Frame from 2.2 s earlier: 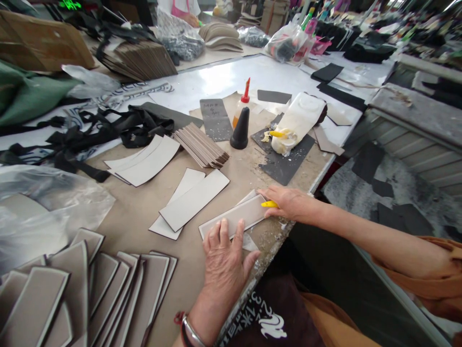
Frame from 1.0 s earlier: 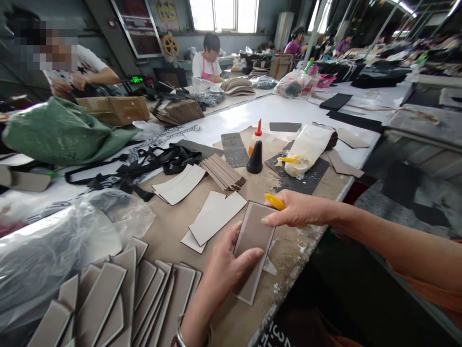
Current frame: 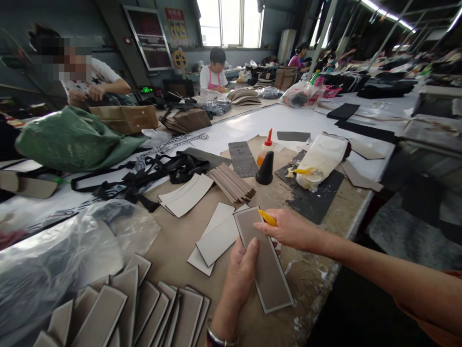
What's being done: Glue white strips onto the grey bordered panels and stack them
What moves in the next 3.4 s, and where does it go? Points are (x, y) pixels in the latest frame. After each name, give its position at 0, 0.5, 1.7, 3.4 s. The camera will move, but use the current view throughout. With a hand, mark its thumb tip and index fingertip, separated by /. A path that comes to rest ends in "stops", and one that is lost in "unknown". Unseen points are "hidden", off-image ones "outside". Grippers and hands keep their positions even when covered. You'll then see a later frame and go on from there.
yellow-handled glue brush: (270, 220) (269, 220) (274, 243) (270, 238)
grey panel with white border: (263, 258) (260, 261) (242, 241) outside
left hand: (258, 239)/(259, 233) (251, 238)/(255, 232) (231, 229)/(231, 224) unknown
right hand: (254, 225)/(265, 231) (244, 212)/(260, 225) (252, 248)/(269, 260) (242, 252)/(257, 258)

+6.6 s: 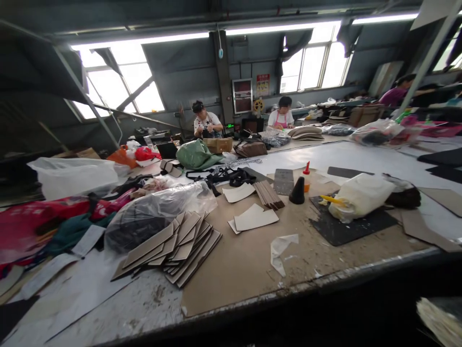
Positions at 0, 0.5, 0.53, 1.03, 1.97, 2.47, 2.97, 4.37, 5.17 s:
yellow-handled glue brush: hidden hidden hidden (344, 206) (340, 198) (334, 204) (375, 204) (314, 218) (269, 231)
white dark-edged panel: (256, 220) (256, 220) (256, 220) (256, 220) (256, 222) (258, 228) (254, 220) (270, 232) (272, 238)

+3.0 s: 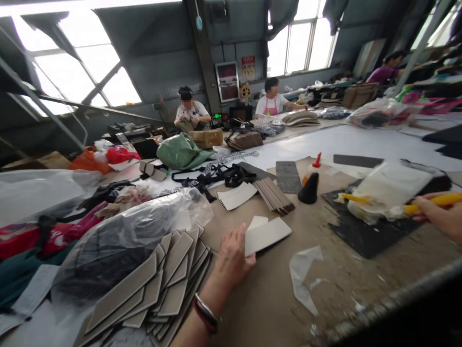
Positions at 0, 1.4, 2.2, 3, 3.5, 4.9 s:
yellow-handled glue brush: (422, 205) (369, 247) (294, 260) (337, 248) (294, 293) (338, 253)
white dark-edged panel: (266, 236) (286, 249) (291, 259) stops
left hand: (248, 253)/(246, 225) (277, 278)/(264, 249) (271, 285)/(258, 245) (270, 280)/(260, 250) (273, 283)/(260, 251) (273, 284)/(260, 251)
right hand: (410, 206)/(423, 213) (361, 239)/(361, 239) (288, 255)/(291, 260) (331, 244)/(332, 245) (293, 292)/(282, 284) (329, 249)/(332, 252)

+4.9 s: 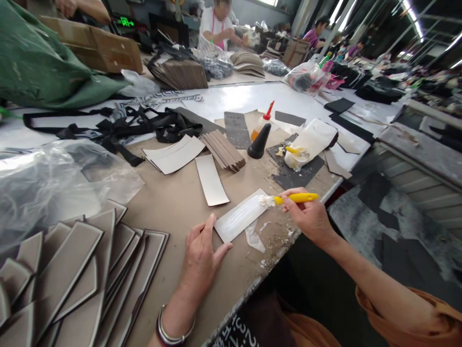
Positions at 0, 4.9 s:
yellow-handled glue brush: (289, 200) (296, 172)
right hand: (283, 198)/(282, 199) (284, 184)/(288, 174)

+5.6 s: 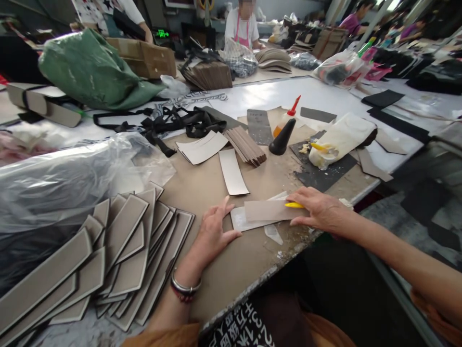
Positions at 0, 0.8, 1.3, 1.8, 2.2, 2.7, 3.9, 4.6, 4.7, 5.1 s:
yellow-handled glue brush: (307, 205) (289, 204) (286, 204) (288, 201) (287, 201) (286, 202) (304, 199) (319, 224) (318, 223) (306, 207)
plain grey-beige strip: (269, 210) (259, 215) (257, 215) (259, 215) (260, 215) (258, 215) (267, 210) stops
left hand: (238, 232)/(230, 196) (237, 233)/(233, 199) (238, 232)/(237, 211) (238, 233)/(240, 216) (238, 232)/(241, 217) (244, 233)/(248, 220) (277, 240)/(267, 213) (274, 240)/(270, 217) stops
right hand: (290, 219)/(284, 202) (278, 222)/(271, 206) (278, 222)/(272, 207) (278, 223)/(272, 206) (278, 222)/(270, 205) (277, 222)/(272, 207) (296, 207)/(288, 192) (304, 221)/(288, 212) (301, 221)/(287, 213) (299, 207)/(293, 207)

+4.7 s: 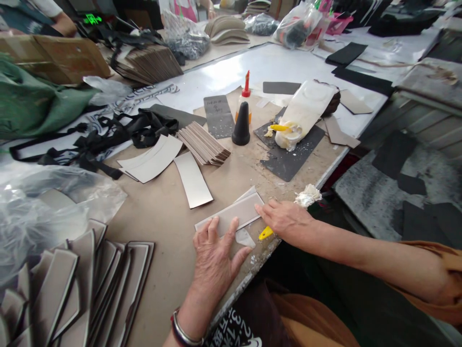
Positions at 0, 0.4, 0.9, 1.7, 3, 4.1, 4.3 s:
yellow-handled glue brush: (287, 215) (274, 200) (283, 207) (255, 198) (228, 195) (207, 186) (212, 192)
white dark-edged panel: (231, 217) (232, 217) (231, 217) (225, 250) (207, 247) (123, 233) (137, 227)
plain grey-beige strip: (231, 217) (232, 217) (231, 217) (225, 250) (207, 247) (123, 233) (137, 227)
left hand: (244, 246)/(237, 221) (245, 247)/(236, 222) (245, 245)/(234, 221) (218, 266)/(222, 259) (194, 252)/(217, 253) (153, 246)/(166, 243) (181, 246)/(185, 243)
right hand: (271, 217)/(258, 210) (266, 202)/(261, 203) (258, 203)/(265, 204) (237, 218)/(254, 210) (210, 212)/(226, 208) (187, 200)/(204, 184) (196, 205)/(205, 187)

